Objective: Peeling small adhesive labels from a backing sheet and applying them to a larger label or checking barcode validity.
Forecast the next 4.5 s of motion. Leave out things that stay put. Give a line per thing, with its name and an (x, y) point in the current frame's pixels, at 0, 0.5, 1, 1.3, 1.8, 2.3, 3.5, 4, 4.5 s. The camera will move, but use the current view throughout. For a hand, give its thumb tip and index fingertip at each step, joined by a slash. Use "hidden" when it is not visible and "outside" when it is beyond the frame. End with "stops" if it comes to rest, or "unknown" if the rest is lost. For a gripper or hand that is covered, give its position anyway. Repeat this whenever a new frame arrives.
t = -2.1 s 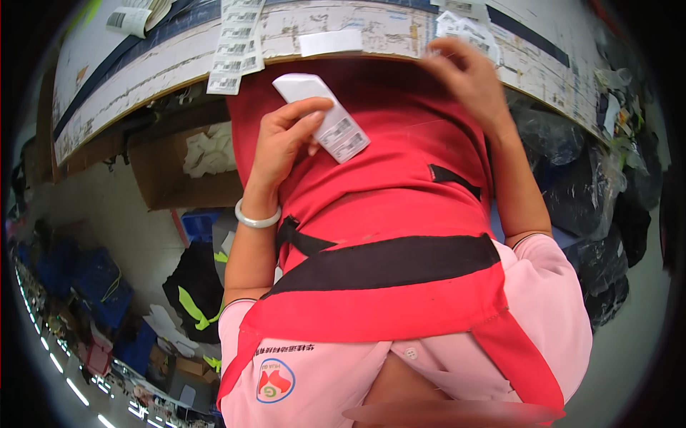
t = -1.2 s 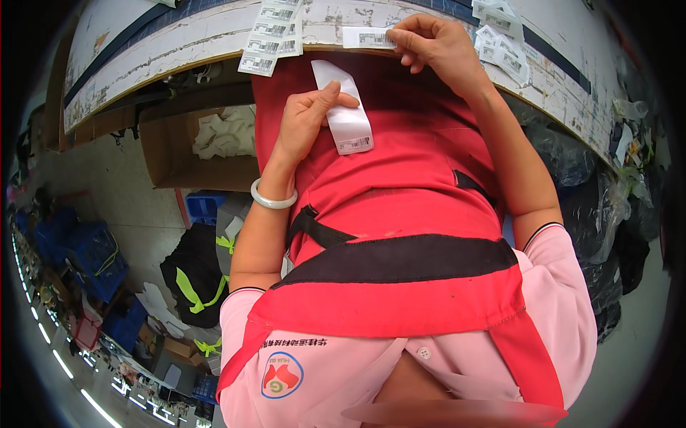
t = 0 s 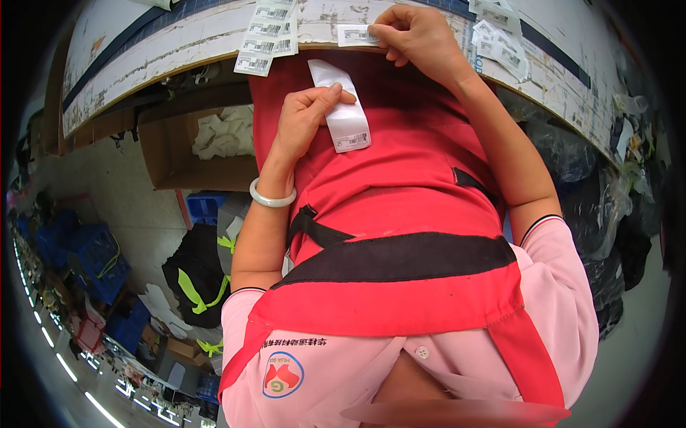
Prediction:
short label backing strip: (341, 107) (347, 102) (354, 104) (341, 86) (342, 83) (345, 98) (346, 101) (342, 100) (277, 128)
small barcode label: (361, 35) (440, 37) hidden hidden hidden hidden hidden hidden hidden
small barcode label: (352, 140) (359, 135) (369, 128) (361, 101) (356, 99) (369, 33) (360, 33) (472, 32) hidden
left hand: (335, 88)/(349, 101) (345, 106)/(351, 95) (351, 106)/(358, 100) (346, 94)/(358, 96) (352, 100)/(357, 112) (339, 86)/(358, 102) (341, 89)/(357, 101) (338, 97)/(351, 101) (267, 128)/(275, 113)
right hand: (377, 27)/(379, 34) (467, 37)/(459, 40) (472, 63)/(475, 56) (375, 105)/(377, 110) (377, 87)/(375, 85) (383, 25)/(383, 28) (375, 24)/(378, 31) (494, 37)/(489, 34) (511, 50)/(517, 44)

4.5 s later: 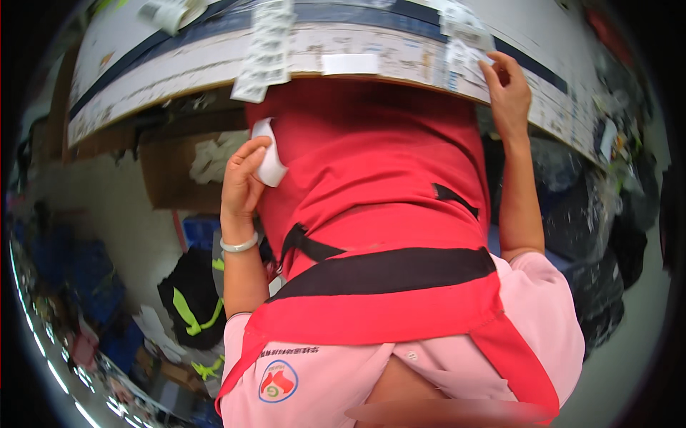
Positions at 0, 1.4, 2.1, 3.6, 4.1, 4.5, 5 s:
barcode label backing strip: (258, 56) (281, 140) (315, 146) (339, 136) (326, 138) stops
small barcode label: hidden hidden (317, 113) (343, 77) (341, 65) stops
small barcode label: hidden hidden hidden (344, 113) (328, 110) stops
small barcode label: hidden hidden hidden (342, 131) (327, 127) stops
left hand: (259, 152)/(266, 139) (277, 107)/(290, 102) (326, 115)/(333, 115) (327, 114)/(335, 112) (311, 112)/(319, 109) stops
right hand: (480, 65)/(486, 58) (315, 164)/(314, 157) (345, 105)/(338, 111) (360, 71)/(359, 73) (353, 58)/(354, 62) stops

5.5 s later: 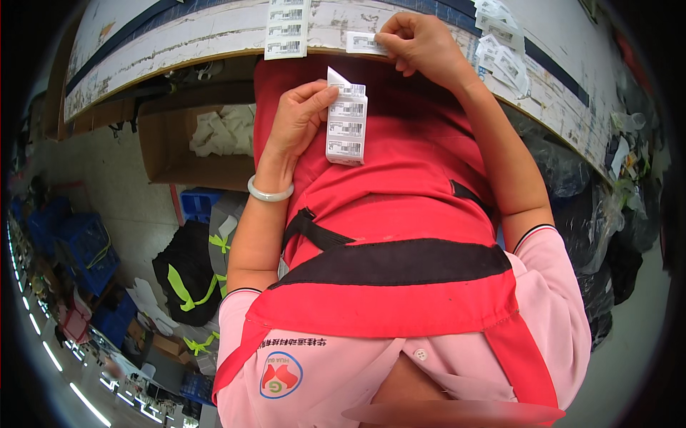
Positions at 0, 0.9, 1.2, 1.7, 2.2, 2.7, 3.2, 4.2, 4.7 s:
small barcode label: (369, 43) (500, 68) hidden hidden hidden hidden hidden hidden hidden
small barcode label: (350, 90) (349, 91) (360, 96) (349, 98) (381, 43) (370, 43) (369, 44) (503, 72) hidden
small barcode label: (347, 108) (346, 111) (357, 117) (349, 115) (343, 107) (341, 106) (341, 107) (347, 126) (350, 122)
small barcode label: (345, 128) (345, 132) (355, 138) (349, 133) (345, 127) (343, 126) (343, 126) (350, 148) (352, 141)
small barcode label: (344, 148) (345, 151) (354, 156) (349, 152) (347, 146) (345, 145) (345, 145) (353, 165) (354, 160)
left hand: (332, 89)/(339, 88) (328, 92)/(337, 87) (342, 99)/(349, 98) (325, 76)/(343, 88) (320, 76)/(337, 84) (319, 76)/(336, 83) (320, 75)/(335, 85) (325, 87)/(340, 88) (324, 82)/(332, 71)
right hand: (378, 36)/(381, 41) (510, 73)/(514, 78) (467, 75)/(461, 73) (372, 107)/(374, 105) (400, 42)/(398, 45) (388, 40)/(387, 43) (385, 40)/(386, 45) (509, 77)/(516, 85) (367, 134)/(367, 137)

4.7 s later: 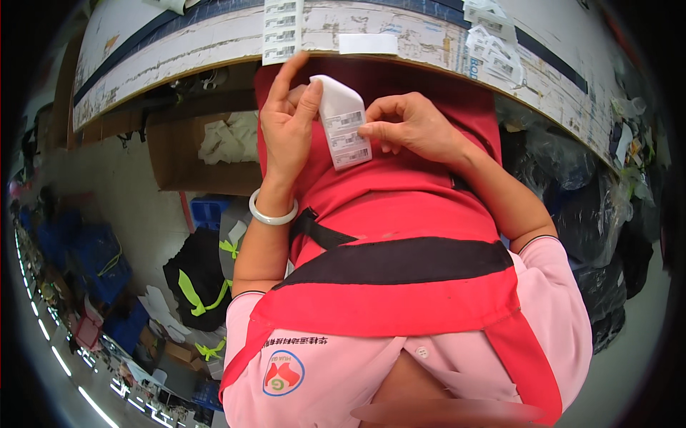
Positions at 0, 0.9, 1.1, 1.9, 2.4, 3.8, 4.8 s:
barcode label backing strip: (344, 123) (353, 130) (357, 130) (340, 115) (340, 116) (347, 118) (344, 120)
small barcode label: (345, 121) (346, 114) (349, 112) (361, 44) (361, 44) hidden hidden
small barcode label: (348, 139) (356, 132) (360, 130) (341, 117) (340, 118) (349, 112) (370, 44)
small barcode label: (352, 157) (362, 148) (364, 149) (347, 134) (346, 135) (359, 131) (350, 135)
small barcode label: hidden hidden hidden hidden hidden (368, 150) (353, 153)
left hand: (318, 84)/(325, 74) (357, 124)/(358, 112) (363, 119)/(363, 112) (332, 91)/(346, 97) (333, 91)/(345, 96) (338, 105)/(343, 88) (327, 88)/(350, 103)
right hand: (363, 132)/(364, 135) (370, 110)/(365, 102) (371, 105)/(370, 103) (377, 37)/(377, 39) (375, 35)/(377, 39) (472, 64)/(477, 57) (384, 37)/(384, 39)

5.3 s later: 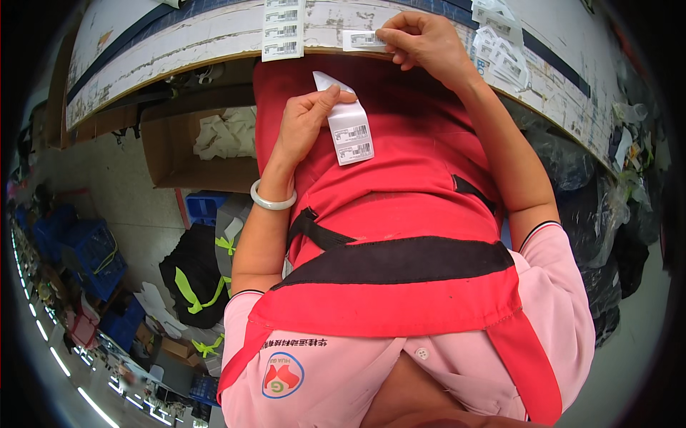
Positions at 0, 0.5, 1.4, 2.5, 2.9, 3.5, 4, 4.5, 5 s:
barcode label backing strip: (346, 119) (343, 117) (336, 114) (338, 96) (342, 115) stops
small barcode label: (367, 40) (367, 41) (510, 67) hidden hidden hidden hidden hidden hidden
small barcode label: (352, 134) (350, 132) (347, 130) (373, 74) (370, 41) (368, 41) (366, 41) (377, 41) (516, 74)
small barcode label: (355, 152) (355, 150) (356, 146) (356, 147) (356, 148) (356, 147) (357, 147) (359, 147) (360, 137)
right hand: (381, 31)/(383, 35) (379, 32)/(382, 37) (517, 68)/(519, 72) (394, 72)/(390, 73) (388, 34)/(387, 36) (385, 35)/(384, 37) (382, 33)/(382, 38) (400, 34)/(397, 39) (510, 69)/(521, 72)

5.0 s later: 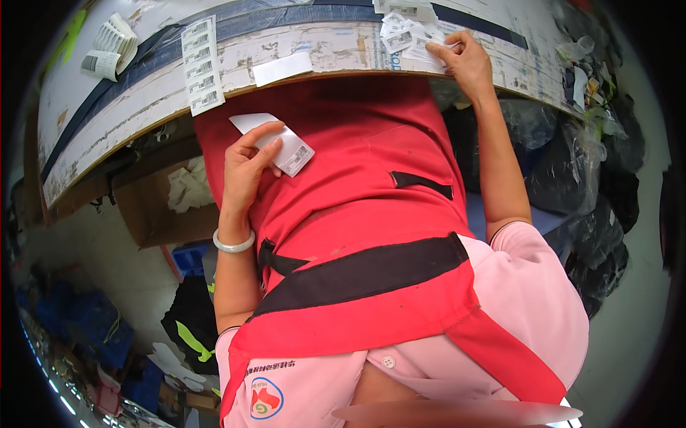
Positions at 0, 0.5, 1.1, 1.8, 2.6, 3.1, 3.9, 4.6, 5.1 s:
barcode label backing strip: (275, 140) (267, 122) (271, 140) (274, 139) (273, 139) (276, 137) (187, 182) hidden hidden
barcode label backing strip: (202, 67) (202, 67) (202, 67) (202, 67) (202, 67) (202, 67) (202, 67) (199, 71) (233, 150)
small barcode label: (298, 159) (294, 130) (291, 71) (283, 66) (279, 68) (294, 65) hidden hidden hidden
left hand: (278, 141)/(282, 127) (284, 136)/(289, 125) (253, 126)/(283, 140) (261, 126)/(285, 137) (264, 127)/(285, 138) (265, 126)/(286, 135) (183, 187)/(185, 174) (195, 161)/(193, 153) (228, 119)/(244, 115)
right hand: (431, 46)/(445, 46) (312, 128)/(313, 132) (306, 61)/(306, 63) (291, 55)/(294, 57) (292, 55)/(296, 60) (313, 54)/(313, 55) (314, 71)/(313, 54) (221, 91)/(221, 86) (272, 173)/(270, 166)

